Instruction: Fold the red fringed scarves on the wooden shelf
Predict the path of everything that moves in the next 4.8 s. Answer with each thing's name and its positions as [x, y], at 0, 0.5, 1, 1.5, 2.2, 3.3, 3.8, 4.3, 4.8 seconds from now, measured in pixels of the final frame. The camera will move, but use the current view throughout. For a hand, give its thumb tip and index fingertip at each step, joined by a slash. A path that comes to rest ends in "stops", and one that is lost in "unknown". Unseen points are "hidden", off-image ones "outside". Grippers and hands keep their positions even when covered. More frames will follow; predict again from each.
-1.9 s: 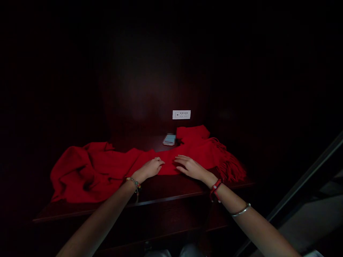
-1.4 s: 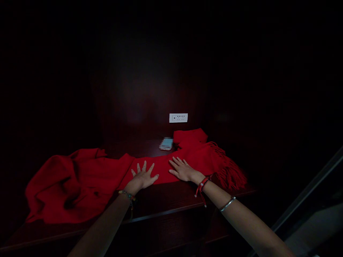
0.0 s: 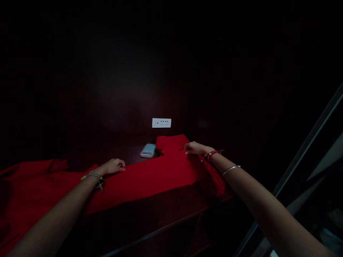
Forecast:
long red fringed scarf: [145, 178] [139, 169] [144, 186] [142, 175] [141, 173] [137, 175] [133, 179] [123, 182] [122, 183]
left hand: [126, 169]/[124, 169] [105, 158]/[100, 162] [102, 164]/[94, 168] [111, 164]/[108, 166] [117, 166]/[117, 160] [131, 179]/[130, 171] [131, 184]/[128, 174] [86, 207]/[104, 196] [71, 207]/[97, 193]
right hand: [186, 153]/[185, 152] [197, 148]/[198, 150] [200, 151]/[200, 151] [195, 149]/[192, 149] [182, 143]/[181, 138] [144, 182]/[141, 173] [139, 187]/[135, 178] [138, 187]/[136, 181] [140, 186]/[137, 181]

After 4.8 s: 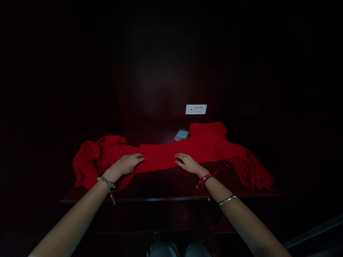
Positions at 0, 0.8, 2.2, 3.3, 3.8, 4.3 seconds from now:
long red fringed scarf: [162, 156] [160, 157] [168, 155] [173, 154] [173, 155] [172, 151]
left hand: [133, 165]/[146, 160] [132, 173]/[140, 168] [165, 161]/[164, 154] [156, 148]/[155, 141] [150, 147]/[148, 149] [142, 146]/[138, 148]
right hand: [176, 161]/[173, 158] [178, 160]/[175, 157] [179, 170]/[174, 160] [209, 132]/[202, 128] [214, 133]/[208, 131] [227, 129]/[225, 130]

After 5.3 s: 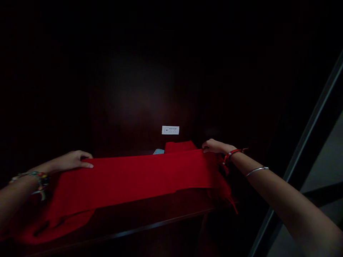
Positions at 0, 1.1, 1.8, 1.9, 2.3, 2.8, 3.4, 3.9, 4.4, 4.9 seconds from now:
long red fringed scarf: [146, 176] [147, 182] [156, 181] [156, 181] [156, 176] [146, 183] [163, 187] [160, 187] [157, 187] [156, 187]
left hand: [95, 164]/[91, 167] [80, 184]/[92, 182] [150, 180]/[149, 178] [148, 177]/[146, 175] [139, 167]/[135, 170] [118, 172]/[115, 175] [153, 193]/[159, 188] [138, 189]/[155, 185] [126, 188]/[144, 186] [155, 184]/[155, 176]
right hand: [205, 152]/[204, 153] [215, 175]/[208, 176] [194, 172]/[192, 171] [200, 173]/[198, 173] [205, 173]/[203, 172] [187, 183]/[181, 180] [183, 190]/[179, 191] [184, 194]/[179, 194] [193, 193]/[187, 193] [161, 185]/[161, 176]

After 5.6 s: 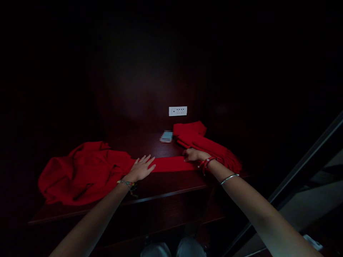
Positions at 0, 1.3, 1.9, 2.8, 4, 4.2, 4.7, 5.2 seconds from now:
long red fringed scarf: [163, 164] [169, 155] [167, 156] [161, 158] [160, 157] [159, 158] [153, 160] [145, 162]
left hand: [155, 165]/[155, 158] [168, 156]/[164, 150] [165, 158]/[164, 153] [159, 165]/[159, 154] [144, 165]/[157, 161] [147, 165]/[154, 158] [147, 166]/[146, 157] [114, 162]/[117, 161]
right hand: [186, 161]/[182, 157] [212, 134]/[209, 133] [174, 162]/[171, 156] [169, 161]/[167, 154] [175, 161]/[167, 157] [172, 162]/[167, 156] [160, 164]/[156, 159] [162, 163]/[157, 159]

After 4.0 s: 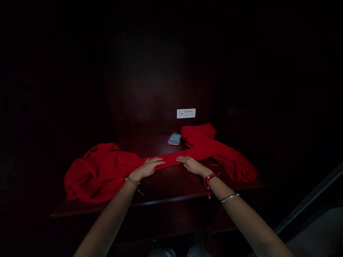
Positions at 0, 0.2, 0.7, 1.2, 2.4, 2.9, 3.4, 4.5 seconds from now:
long red fringed scarf: [168, 160] [168, 161] [161, 163] [153, 164] [153, 167] [162, 165] stops
left hand: [153, 167]/[166, 164] [155, 168]/[162, 160] [155, 169]/[155, 160] [124, 164]/[127, 162] [128, 180]/[135, 173] [158, 170]/[159, 162] [157, 170]/[155, 160] [156, 168]/[153, 161]
right hand: [183, 164]/[175, 160] [180, 165]/[175, 158] [169, 167]/[164, 161] [170, 166]/[165, 162] [176, 167]/[167, 163] [180, 166]/[171, 163] [168, 166]/[167, 159] [168, 167]/[165, 161]

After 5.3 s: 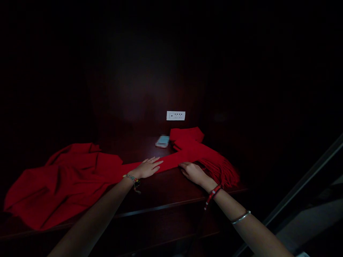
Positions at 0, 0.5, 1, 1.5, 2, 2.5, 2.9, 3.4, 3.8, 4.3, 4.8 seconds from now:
long red fringed scarf: [161, 163] [156, 166] [155, 165] [158, 162] [175, 143] [176, 166] [171, 162] [167, 158] [166, 161] [149, 167] [148, 166]
left hand: [160, 167]/[163, 162] [157, 160]/[158, 160] [158, 159]/[158, 159] [163, 152]/[163, 153] [199, 118]/[198, 122] [200, 148]/[198, 138] [164, 167]/[171, 162] [159, 158]/[166, 155] [161, 165]/[166, 158] [128, 168]/[130, 160] [109, 164]/[119, 161]
right hand: [181, 169]/[177, 165] [168, 171]/[165, 169] [167, 167]/[163, 165] [174, 161]/[172, 160] [203, 133]/[201, 125] [213, 148]/[206, 141] [215, 143]/[208, 136] [217, 150]/[210, 143] [208, 151]/[199, 146] [175, 164]/[171, 162] [180, 160]/[176, 157]

